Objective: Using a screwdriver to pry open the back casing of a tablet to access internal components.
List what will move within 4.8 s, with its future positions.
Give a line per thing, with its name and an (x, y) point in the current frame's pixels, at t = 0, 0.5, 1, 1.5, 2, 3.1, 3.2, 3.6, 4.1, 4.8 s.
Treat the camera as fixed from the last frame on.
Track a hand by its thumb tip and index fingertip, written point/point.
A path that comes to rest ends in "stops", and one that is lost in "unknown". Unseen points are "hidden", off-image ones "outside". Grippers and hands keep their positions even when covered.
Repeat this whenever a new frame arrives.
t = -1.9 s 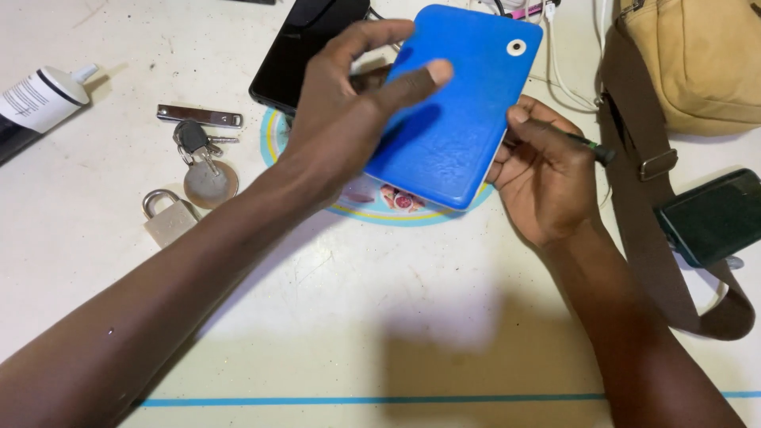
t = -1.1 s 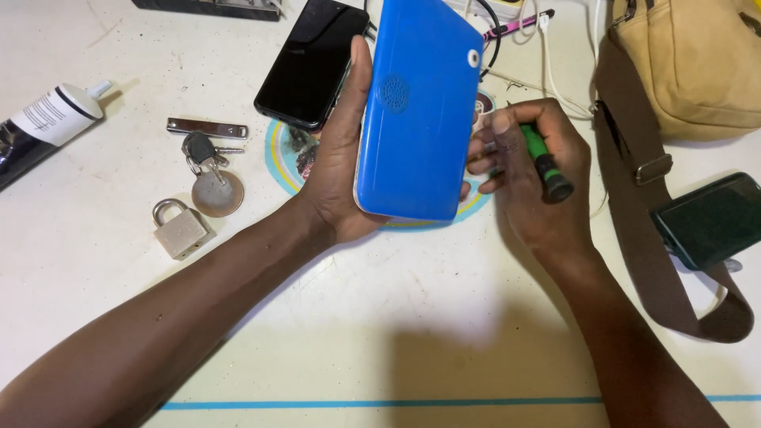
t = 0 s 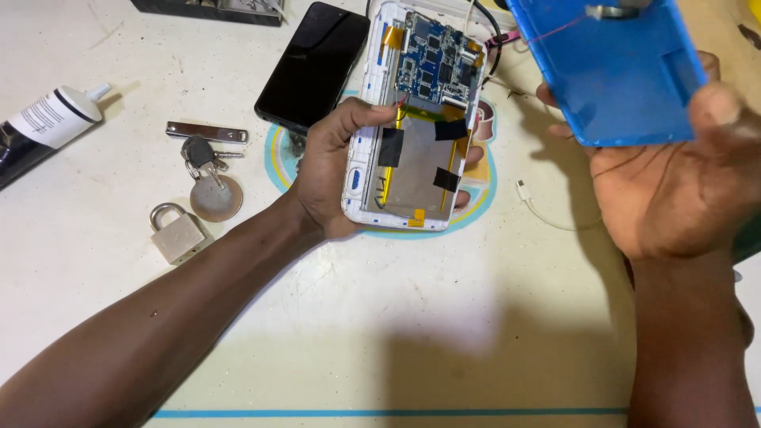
white tablet body with circuit board and battery: (416, 117) (436, 138) (446, 160) (449, 163) (451, 166) (449, 171) (449, 171) (453, 170) (455, 171) (454, 178)
blue tablet back cover: (618, 65) (623, 51) (534, 77) (527, 168) stops
green and black screwdriver: (595, 160) (648, 144) (695, 130) (664, 136) (637, 157) (582, 160) (581, 160) (635, 149) (605, 159) (593, 170)
left hand: (389, 117)/(474, 106) (414, 132)/(447, 133) (421, 162)/(441, 138) (425, 170)/(441, 144) (428, 176)/(440, 157) (430, 179)/(445, 151) (430, 179)/(444, 152) (429, 179)/(446, 153) (431, 180)/(447, 152) (436, 185)/(448, 161)
right hand: (695, 102)/(653, 59) (760, 64)/outside (617, 83)/(602, 97) (615, 80)/(626, 82) (589, 94)/(599, 101) (531, 125)/(544, 94) (530, 125)/(544, 92) (576, 96)/(590, 78) (537, 123)/(570, 100) (560, 120)/(554, 106)

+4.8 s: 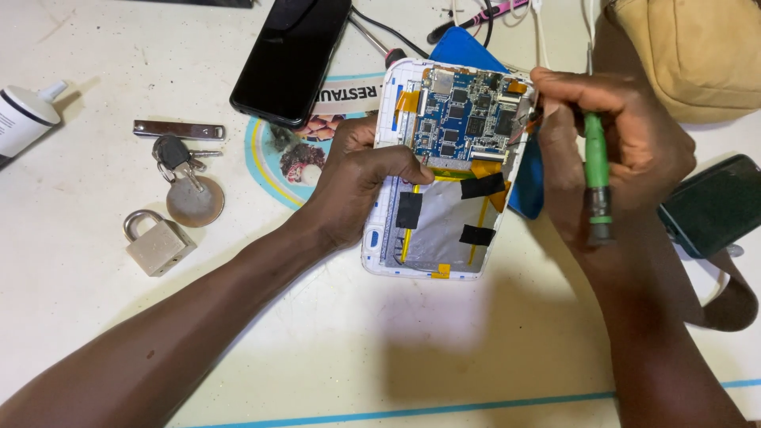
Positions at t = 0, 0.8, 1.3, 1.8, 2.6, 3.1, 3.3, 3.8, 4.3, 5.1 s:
white tablet body with circuit board and battery: (446, 168) (441, 164) (430, 162) (430, 164) (433, 177) (441, 174) (433, 166) (406, 151) (405, 151) (400, 148)
green and black screwdriver: (596, 152) (619, 128) (585, 158) (529, 177) (501, 198) (554, 181) (607, 154) (503, 202) (492, 202) (488, 199)
left hand: (427, 176)/(439, 150) (420, 171)/(428, 151) (411, 112)/(428, 118) (398, 96)/(427, 116) (423, 109)/(445, 127) (428, 113)/(447, 129) (418, 109)/(431, 119) (400, 87)/(390, 72) (399, 89)/(391, 73) (392, 84)/(383, 66)
right hand: (558, 99)/(551, 83) (540, 103)/(549, 83) (513, 124)/(527, 115) (486, 142)/(485, 138) (487, 159)/(480, 171) (505, 159)/(521, 154) (538, 135)/(538, 121) (464, 166)/(471, 166) (460, 159)/(463, 169) (445, 160)/(452, 157)

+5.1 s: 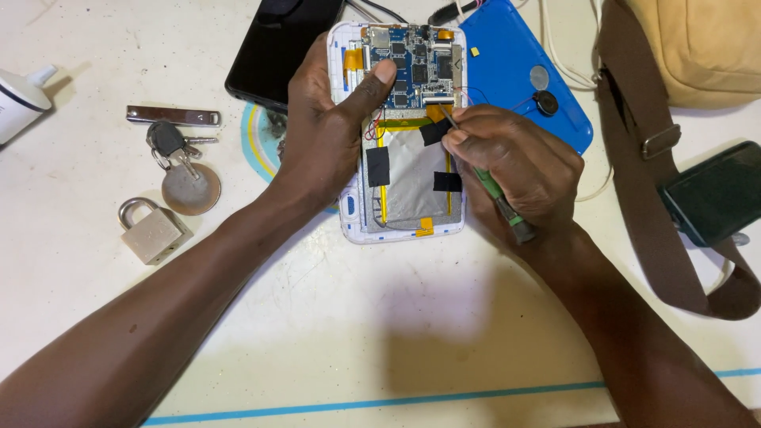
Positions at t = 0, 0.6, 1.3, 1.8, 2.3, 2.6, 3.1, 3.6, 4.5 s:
green and black screwdriver: (490, 184) (541, 149) (516, 151) (526, 145) (505, 155) (492, 180) (496, 188) (485, 185) (472, 200)
left hand: (391, 64)/(382, 47) (403, 73)/(391, 59) (390, 67)/(386, 50) (396, 69)/(388, 57) (398, 71)/(389, 56) (398, 72)/(386, 52) (389, 66)/(383, 56) (394, 69)/(388, 57) (400, 71)/(392, 63)
right hand: (446, 144)/(454, 141) (498, 110)/(500, 100) (470, 133)/(472, 110) (457, 146)/(479, 113) (461, 156)/(471, 121) (470, 142)/(466, 135) (471, 122)/(471, 141) (453, 142)/(453, 141) (449, 156)/(443, 157)

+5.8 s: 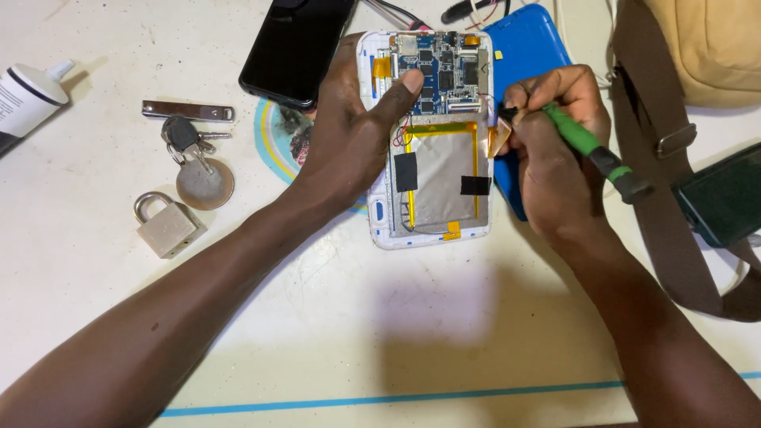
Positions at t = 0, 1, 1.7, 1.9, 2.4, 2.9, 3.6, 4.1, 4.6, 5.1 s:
white tablet body with circuit board and battery: (428, 139) (446, 161) (465, 192) (469, 208) (468, 194) stops
green and black screwdriver: (578, 134) (640, 90) (591, 138) (576, 157) (624, 143) (603, 140) (577, 140) (552, 163) (640, 110) (683, 73)
small piece of orange tape: (472, 40) (472, 40) (472, 40) (493, 62) (541, 110) hidden hidden hidden hidden (558, 97)
left hand: (421, 72)/(405, 45) (459, 124)/(434, 59) (485, 155)/(467, 89) (496, 170)/(480, 102) (484, 155)/(467, 93) (483, 156)/(469, 95) (481, 153)/(460, 93) (481, 153)/(462, 92) (485, 157)/(470, 94) (449, 157)/(464, 89)
right hand: (512, 123)/(530, 106) (644, 56)/(585, 48) (542, 118)/(559, 95) (545, 135)/(553, 114) (541, 111)/(580, 105) (544, 114)/(574, 95) (535, 99)/(553, 106) (552, 152)/(545, 121) (573, 85)/(617, 73) (720, 27)/(630, 42)

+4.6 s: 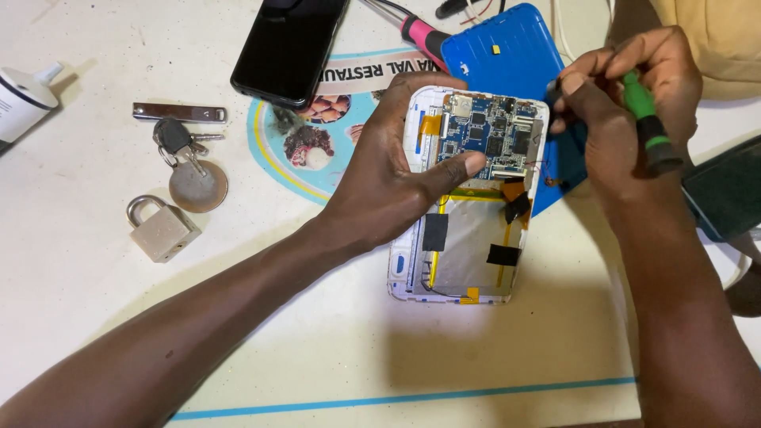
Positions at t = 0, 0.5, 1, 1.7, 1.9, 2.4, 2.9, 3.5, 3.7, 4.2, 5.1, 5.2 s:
white tablet body with circuit board and battery: (466, 195) (464, 193) (455, 239) (457, 246) (458, 246) (468, 198) (462, 193) (438, 192) (438, 191) (414, 187) (407, 187) (407, 188)
green and black screwdriver: (640, 105) (684, 67) (544, 164) (511, 173) (533, 170) (585, 113) (587, 117) (599, 81) (632, 69) (616, 54) (534, 35) (534, 46)
left hand: (482, 156)/(465, 91) (445, 156)/(460, 86) (462, 192)/(469, 106) (475, 197)/(481, 112) (474, 198)/(480, 105) (453, 147)/(458, 99) (434, 123)/(439, 110) (434, 147)/(422, 72) (429, 143)/(442, 90) (384, 122)/(404, 97) (417, 97)/(429, 87) (411, 93)/(428, 87)
right hand: (572, 79)/(617, 67) (722, 19)/(630, 35) (494, 149)/(476, 143) (478, 167)/(464, 165) (487, 167)/(482, 160) (509, 107)/(536, 89) (509, 103)/(540, 92) (616, 62)/(562, 52) (667, 34)/(623, 53) (612, 52)/(627, 33) (556, 40)/(566, 32) (548, 42)/(561, 30)

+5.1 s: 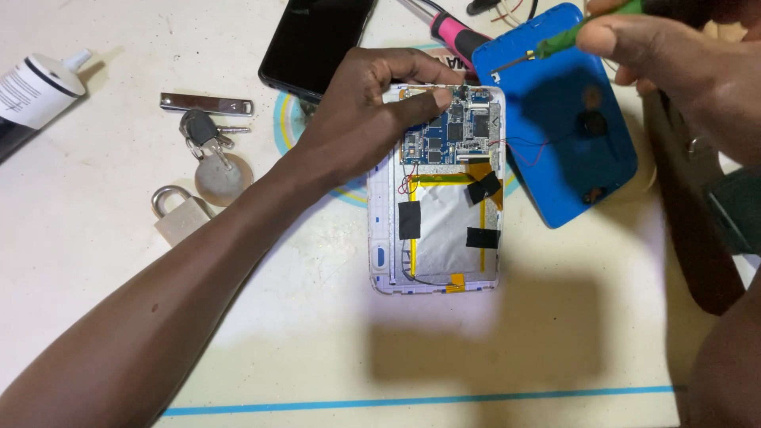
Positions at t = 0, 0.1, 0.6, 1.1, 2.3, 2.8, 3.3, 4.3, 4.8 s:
white tablet body with circuit board and battery: (436, 188) (436, 189) (432, 190) (432, 190) (435, 225) (434, 223) (413, 252) (419, 253) (422, 254)
blue tablet back cover: (556, 115) (556, 115) (556, 115) (556, 115) (564, 144) (553, 123) (543, 120) (534, 128) (548, 124)
green and black screwdriver: (571, 36) (572, 48) (542, 58) (538, 62) (553, 111) (555, 90) (537, 111) (542, 114) (568, 104)
left hand: (453, 96)/(464, 87) (447, 92)/(463, 86) (438, 90)/(459, 86) (438, 90)/(460, 85) (459, 131)/(466, 132) (459, 132)/(465, 130) (441, 158)/(444, 162) (447, 171)/(463, 157) (466, 161)/(473, 164)
right hand: (597, 42)/(602, 34) (590, 44)/(600, 32) (559, 44)/(581, 45) (554, 42)/(573, 44) (541, 107)/(519, 113) (542, 101)/(533, 86) (510, 130)/(519, 96) (520, 124)/(527, 116) (552, 110)/(562, 100)

